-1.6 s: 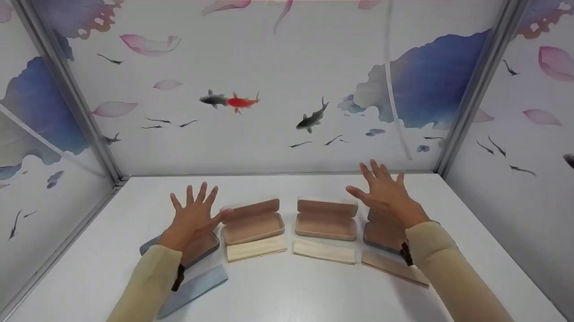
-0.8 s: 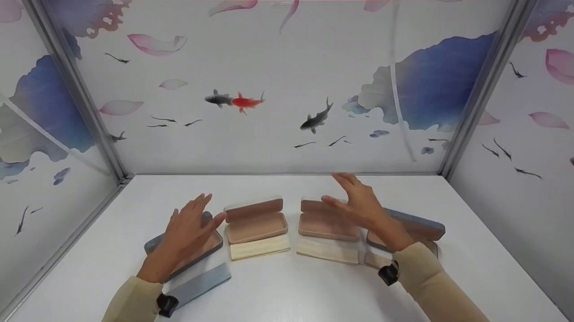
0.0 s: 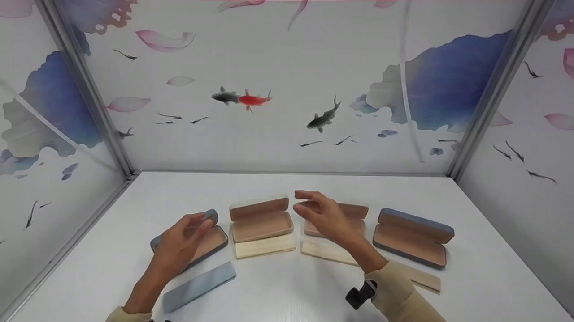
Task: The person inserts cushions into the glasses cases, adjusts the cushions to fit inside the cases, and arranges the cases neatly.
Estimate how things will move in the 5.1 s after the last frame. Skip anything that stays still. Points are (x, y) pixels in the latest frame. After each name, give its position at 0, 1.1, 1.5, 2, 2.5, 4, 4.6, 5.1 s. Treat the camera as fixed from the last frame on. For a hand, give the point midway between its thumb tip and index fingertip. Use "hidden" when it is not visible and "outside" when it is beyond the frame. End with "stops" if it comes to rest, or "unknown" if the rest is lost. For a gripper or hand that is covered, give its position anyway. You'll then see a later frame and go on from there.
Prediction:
light blue folded cloth: (199, 286) (199, 286) (199, 286) (199, 286) (200, 287) (199, 285) (198, 274) (198, 268)
left hand: (215, 219) (188, 250) (181, 266) (180, 277) (178, 286) (180, 288) (177, 277) (175, 274)
right hand: (298, 201) (247, 233) (241, 245) (234, 254) (234, 262) (235, 266) (235, 255) (234, 246)

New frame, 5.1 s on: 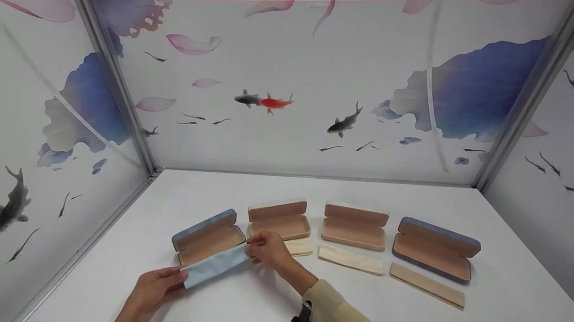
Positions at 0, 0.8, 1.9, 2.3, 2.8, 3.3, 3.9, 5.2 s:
light blue folded cloth: (216, 267) (214, 250) (212, 247) (212, 247) (212, 248) stops
left hand: (193, 271) (190, 257) (188, 255) (189, 255) (187, 257) (187, 258) (178, 257) (180, 237)
right hand: (251, 247) (247, 234) (244, 229) (243, 229) (243, 230) (243, 231) (248, 224) (239, 212)

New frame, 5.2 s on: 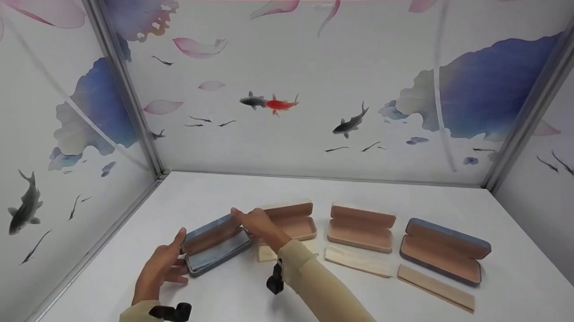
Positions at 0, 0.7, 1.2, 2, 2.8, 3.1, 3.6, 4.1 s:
left hand: (187, 239) (191, 241) (192, 243) (196, 247) stops
right hand: (245, 214) (244, 219) (244, 221) (247, 224) (248, 227) stops

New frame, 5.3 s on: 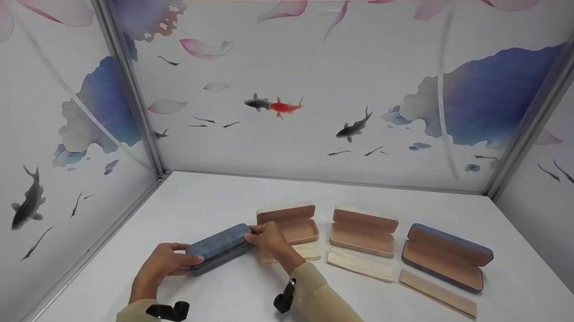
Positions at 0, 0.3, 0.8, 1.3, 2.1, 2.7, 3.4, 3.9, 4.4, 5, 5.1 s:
left hand: (201, 253) (201, 253) (201, 254) (200, 256) (199, 252) (198, 233) (211, 216) (223, 215) (240, 212) (261, 224) (262, 224)
right hand: (251, 232) (251, 232) (251, 234) (251, 235) (252, 236) (259, 228) (270, 219) (291, 214) (309, 212) (320, 214) (319, 214)

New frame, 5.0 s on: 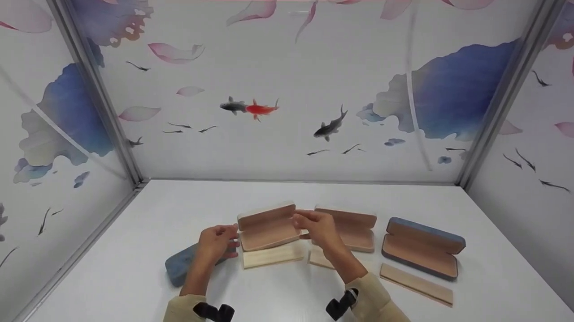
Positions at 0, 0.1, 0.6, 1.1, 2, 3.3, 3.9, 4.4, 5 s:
pale yellow folded cloth: (274, 256) (274, 256) (274, 256) (274, 256) (273, 259) (275, 247) (274, 242) (273, 239) (272, 235)
left hand: (241, 228) (243, 228) (244, 241) (250, 252) (254, 260) (255, 247) (253, 242) (252, 239) (251, 237)
right hand: (299, 214) (299, 214) (301, 223) (301, 236) (300, 247) (304, 236) (304, 230) (304, 231) (303, 226)

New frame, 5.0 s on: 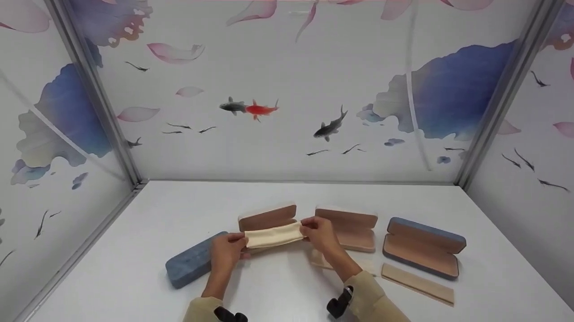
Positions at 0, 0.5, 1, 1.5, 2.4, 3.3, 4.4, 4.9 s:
left hand: (252, 237) (250, 232) (251, 231) (249, 233) (250, 236) (249, 234) (249, 219) (249, 218)
right hand: (304, 226) (303, 218) (303, 217) (301, 221) (302, 224) (302, 219) (298, 205) (298, 207)

